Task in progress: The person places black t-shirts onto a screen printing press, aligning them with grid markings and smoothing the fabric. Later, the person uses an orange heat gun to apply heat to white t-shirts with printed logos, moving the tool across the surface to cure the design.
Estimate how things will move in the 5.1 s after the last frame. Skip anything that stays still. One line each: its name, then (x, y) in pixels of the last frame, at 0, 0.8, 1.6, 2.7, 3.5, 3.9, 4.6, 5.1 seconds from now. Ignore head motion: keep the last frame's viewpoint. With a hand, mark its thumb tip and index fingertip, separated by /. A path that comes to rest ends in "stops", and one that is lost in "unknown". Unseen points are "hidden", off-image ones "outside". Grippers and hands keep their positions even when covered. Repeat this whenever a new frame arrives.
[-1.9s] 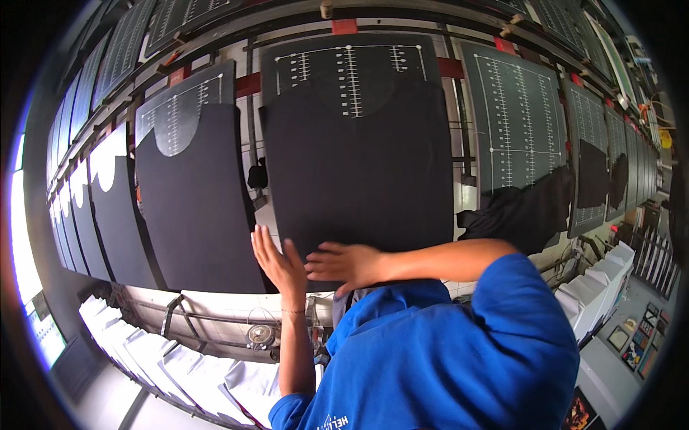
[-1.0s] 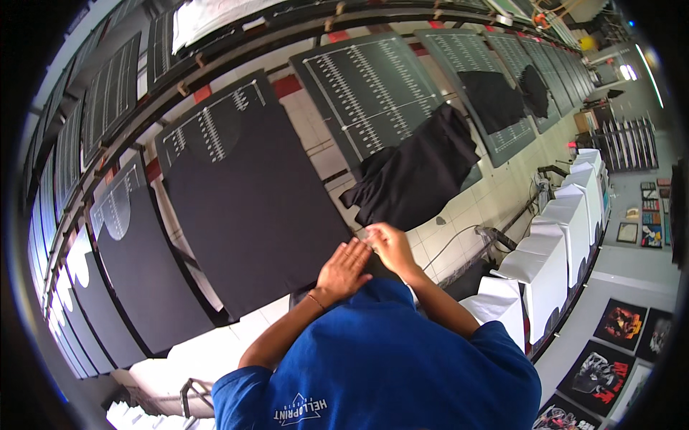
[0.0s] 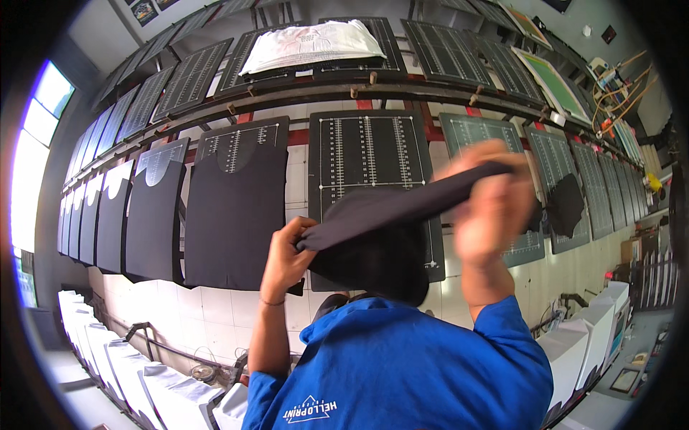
black t-shirt panel: (377, 231) (383, 118) (378, 234) (375, 220) (380, 198) (378, 194) (375, 204) (373, 228)
left hand: (316, 244)/(315, 230) (223, 178)/(222, 154) (301, 312)/(304, 304) (301, 217)/(299, 208) (315, 151)/(316, 150) (329, 137)/(328, 135) (331, 141)/(325, 131) (301, 289)/(295, 299)
right hand: (492, 175)/(473, 157) (592, 177)/(587, 167) (453, 313)/(454, 313) (439, 208)/(439, 203) (432, 138)/(435, 135) (418, 134)/(421, 133) (373, 163)/(379, 138) (450, 284)/(450, 294)

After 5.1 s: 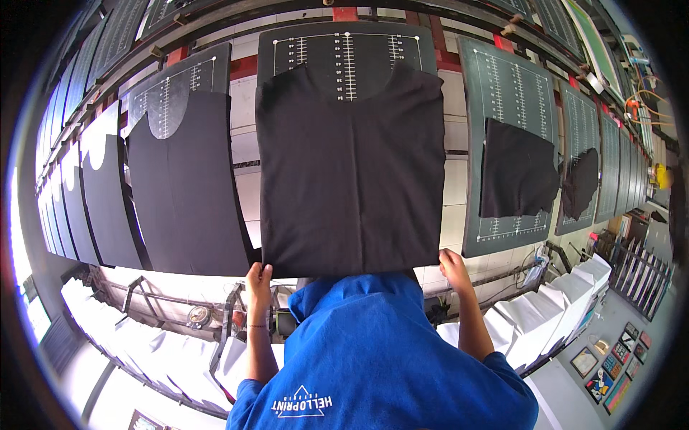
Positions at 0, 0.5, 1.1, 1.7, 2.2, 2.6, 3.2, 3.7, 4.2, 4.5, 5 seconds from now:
black t-shirt panel: (352, 181) (352, 181) (354, 183) (352, 169) (351, 166) (352, 166) (355, 174) (358, 178) stops
left hand: (269, 265)/(265, 278) (262, 265)/(261, 276) (257, 211)/(280, 216) (265, 108)/(261, 108) (248, 92)/(243, 88) (395, 230)/(396, 197) (426, 133)/(416, 100) (348, 139)/(332, 112) (395, 277)/(401, 248) (467, 253)/(479, 233) (539, 192)/(536, 188)
right hand: (440, 251)/(438, 261) (443, 259)/(443, 260) (376, 247)/(376, 223) (313, 279)/(286, 260) (253, 217)/(243, 180) (432, 85)/(445, 72) (436, 83)/(447, 79) (391, 199)/(389, 161) (432, 231)/(428, 224) (520, 211)/(519, 205) (555, 177)/(553, 177)

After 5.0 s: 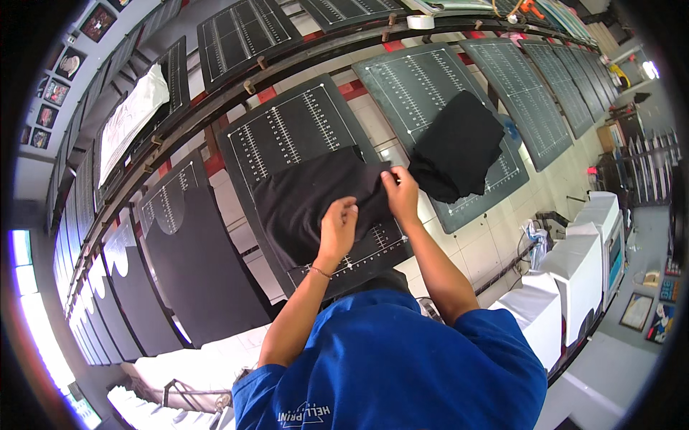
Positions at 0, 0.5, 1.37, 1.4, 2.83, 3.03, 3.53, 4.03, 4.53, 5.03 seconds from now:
black t-shirt panel: (318, 204) (315, 201) (309, 209) (309, 209) (277, 239) (291, 230) (314, 208) (330, 192) (289, 235) (203, 214)
black t-shirt panel: (344, 191) (343, 188) (341, 195) (341, 194) hidden (457, 34) (437, 75) stops
folded black fabric bundle: (458, 147) (458, 147) (458, 147) (458, 147) (458, 147) (458, 147) (448, 173) (489, 136) (525, 105) (538, 108)
left hand: (353, 209)/(353, 205) (331, 216)/(322, 214) (332, 259)/(307, 227) (332, 258)/(307, 226) (167, 331)/(164, 321) (206, 287)/(204, 275) (380, 226)/(383, 227) (328, 242)/(327, 236) (98, 321)/(96, 280) unknown
right hand: (385, 173)/(389, 174) (341, 257)/(339, 248) (335, 254)/(330, 241) (333, 255)/(330, 242) unknown

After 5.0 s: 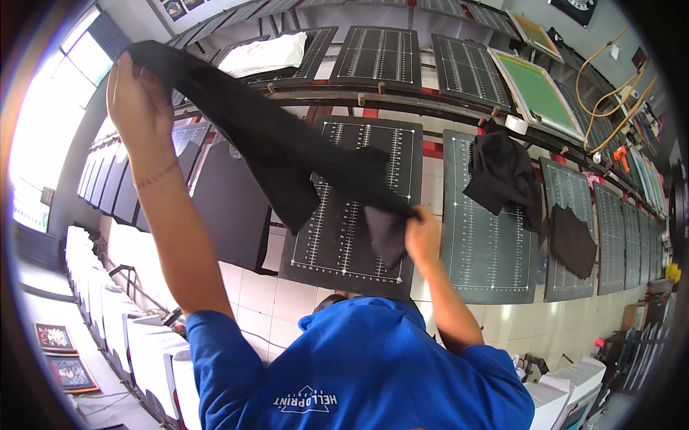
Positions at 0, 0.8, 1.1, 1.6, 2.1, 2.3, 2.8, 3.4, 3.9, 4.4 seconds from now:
black t-shirt panel: (274, 145) (274, 191) (319, 178) (348, 141) (346, 183) (353, 206) (357, 258) (349, 230) (351, 230) (353, 218)
left hand: (130, 57)/(142, 47) (178, 42)/(162, 27) (299, 233)/(289, 206) (230, 89)/(230, 87) (248, 201)/(252, 200) (263, 230)/(266, 229) (268, 318)/(266, 319) (300, 170)/(296, 155) (323, 158)/(324, 156) (326, 145)/(321, 144)
right hand: (410, 220)/(411, 209) (348, 251)/(346, 203) (455, 211)/(451, 134) (512, 71)/(514, 72) (460, 252)/(461, 258) (439, 286)/(442, 291) (413, 361)/(414, 362) (401, 175)/(405, 161) (400, 166)/(402, 164) (409, 152)/(413, 151)

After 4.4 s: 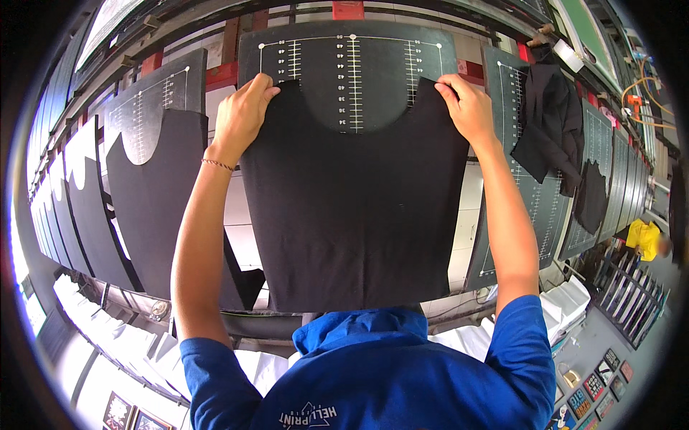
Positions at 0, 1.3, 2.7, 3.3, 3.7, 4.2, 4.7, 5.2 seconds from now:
left hand: (277, 89)/(266, 88) (250, 284)/(252, 297) (233, 237)/(232, 234) (330, 252)/(304, 228) (372, 204)/(358, 169) (306, 244)/(301, 223) (318, 201)/(305, 177) (349, 198)/(344, 196)
right hand: (438, 86)/(443, 83) (453, 278)/(454, 290) (302, 243)/(280, 208) (381, 192)/(375, 149) (399, 321)/(385, 302) (351, 302)/(337, 283) (362, 281)/(358, 276) (387, 183)/(395, 185)

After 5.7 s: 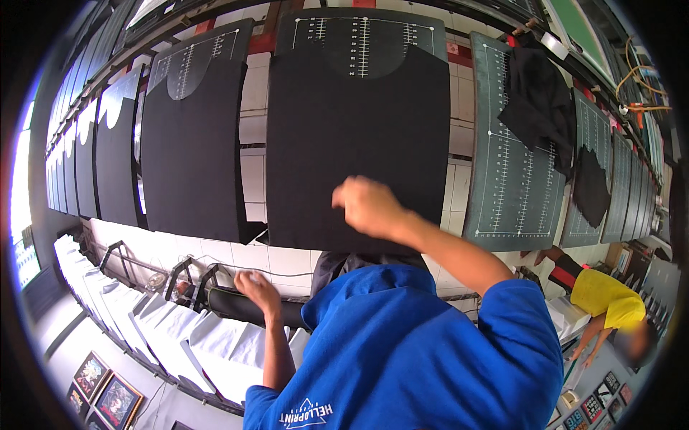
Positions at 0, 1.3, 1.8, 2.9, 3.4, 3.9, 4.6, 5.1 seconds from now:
black t-shirt panel: (538, 99) (538, 99) (538, 99) (562, 152) (561, 171) (601, 200) (629, 120) (550, 180)
left hand: (257, 271)/(253, 271) (406, 201)/(401, 175) (532, 150)/(537, 133) unknown
right hand: (347, 207)/(345, 205) (448, 287)/(452, 275) (541, 193)/(551, 186) (653, 153)/(647, 146) (596, 207)/(588, 202) (661, 252)/(665, 242) unknown

